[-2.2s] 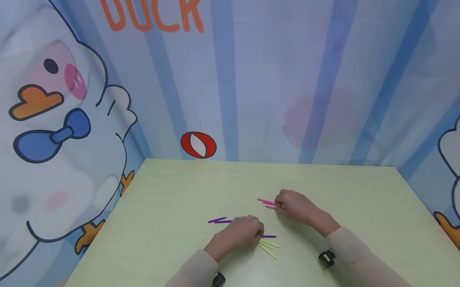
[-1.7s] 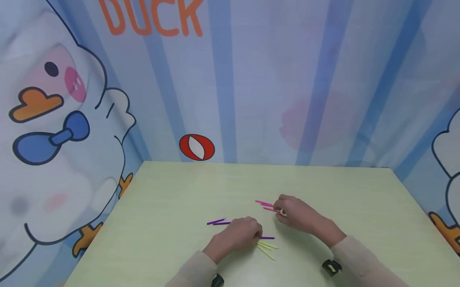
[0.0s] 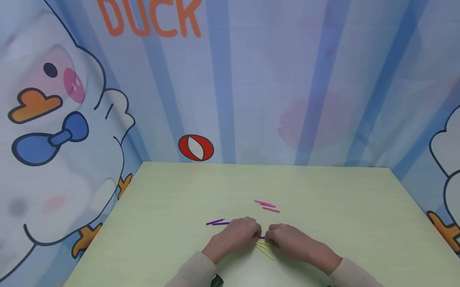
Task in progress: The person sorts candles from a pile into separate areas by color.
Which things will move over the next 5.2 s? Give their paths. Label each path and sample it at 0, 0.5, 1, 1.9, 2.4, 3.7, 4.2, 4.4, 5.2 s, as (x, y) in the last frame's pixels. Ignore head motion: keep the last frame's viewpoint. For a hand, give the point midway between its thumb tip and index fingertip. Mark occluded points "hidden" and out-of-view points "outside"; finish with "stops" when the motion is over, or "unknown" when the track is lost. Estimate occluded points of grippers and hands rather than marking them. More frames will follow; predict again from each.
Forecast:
purple candle: (262, 238) (262, 237) (259, 234) (241, 230) (233, 229) (221, 228) (221, 228) (220, 229) hidden
left hand: (253, 231) (253, 231) (249, 228) (234, 224) (227, 224) (216, 223) (215, 223) (215, 222) (230, 220)

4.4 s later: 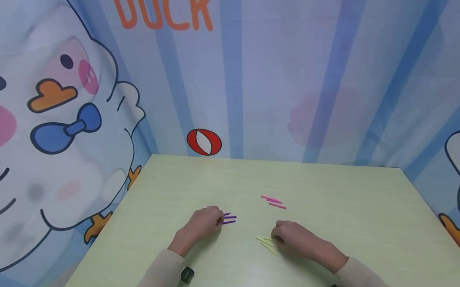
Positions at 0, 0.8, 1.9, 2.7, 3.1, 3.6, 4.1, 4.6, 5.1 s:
yellow candle: (270, 240) (270, 240) (270, 240) (271, 240) (272, 240) (272, 239) (272, 240) (274, 239) (288, 232)
left hand: (221, 217) (237, 215) (259, 230) stops
right hand: (273, 233) (274, 234) (275, 233) (274, 233) (275, 233) (274, 233) (275, 232) (275, 233) (288, 228)

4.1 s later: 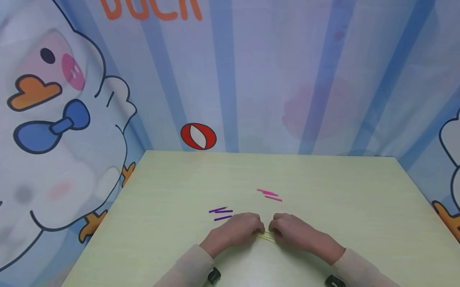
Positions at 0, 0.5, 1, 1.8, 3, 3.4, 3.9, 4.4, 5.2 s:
yellow candle: (268, 233) (270, 232) (284, 225) (309, 225) (328, 227) stops
right hand: (271, 225) (271, 226) (284, 220) (306, 221) (322, 224) (319, 217) (305, 213) (288, 216) (271, 228)

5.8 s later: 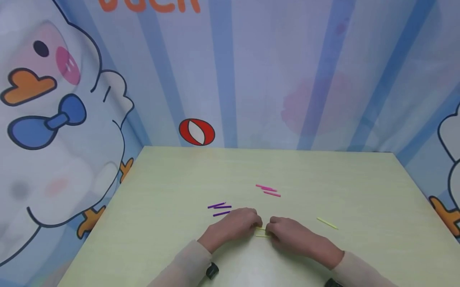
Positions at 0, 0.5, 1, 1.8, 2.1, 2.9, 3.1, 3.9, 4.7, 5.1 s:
yellow candle: (265, 236) (265, 236) (271, 233) (290, 228) (297, 227) (314, 224) (319, 225) (327, 227) stops
right hand: (268, 229) (268, 229) (274, 226) (291, 223) (297, 223) (312, 221) (317, 221) (325, 223) stops

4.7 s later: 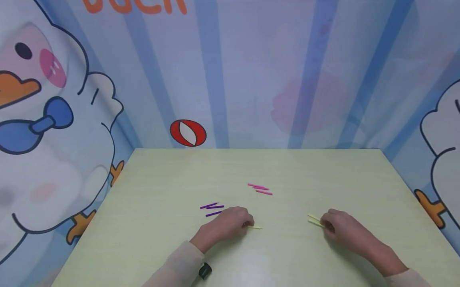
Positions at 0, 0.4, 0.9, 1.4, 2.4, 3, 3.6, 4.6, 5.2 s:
yellow candle: (253, 227) (252, 227) (253, 227) (253, 227) (254, 227) (254, 227) (255, 227) (272, 225) (285, 228)
left hand: (247, 221) (246, 221) (246, 222) (246, 221) (245, 221) (246, 220) (245, 220) (260, 217) (273, 218)
right hand: (315, 221) (314, 220) (308, 218) (290, 215) (267, 220) (259, 221) (258, 222) (275, 221) (288, 223)

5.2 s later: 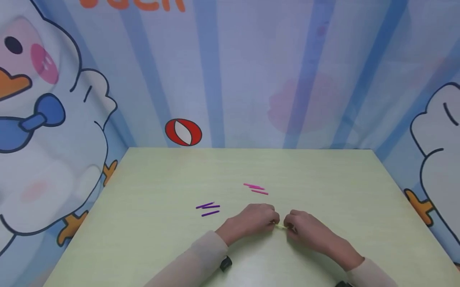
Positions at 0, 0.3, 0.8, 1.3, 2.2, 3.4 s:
yellow candle: (280, 227) (290, 228) (300, 230) (304, 228) (309, 230) (305, 229)
left hand: (269, 218) (277, 218) (288, 218) (290, 219) (295, 220) (289, 214)
right hand: (283, 222) (292, 223) (302, 225) (304, 225) (310, 227) (303, 221)

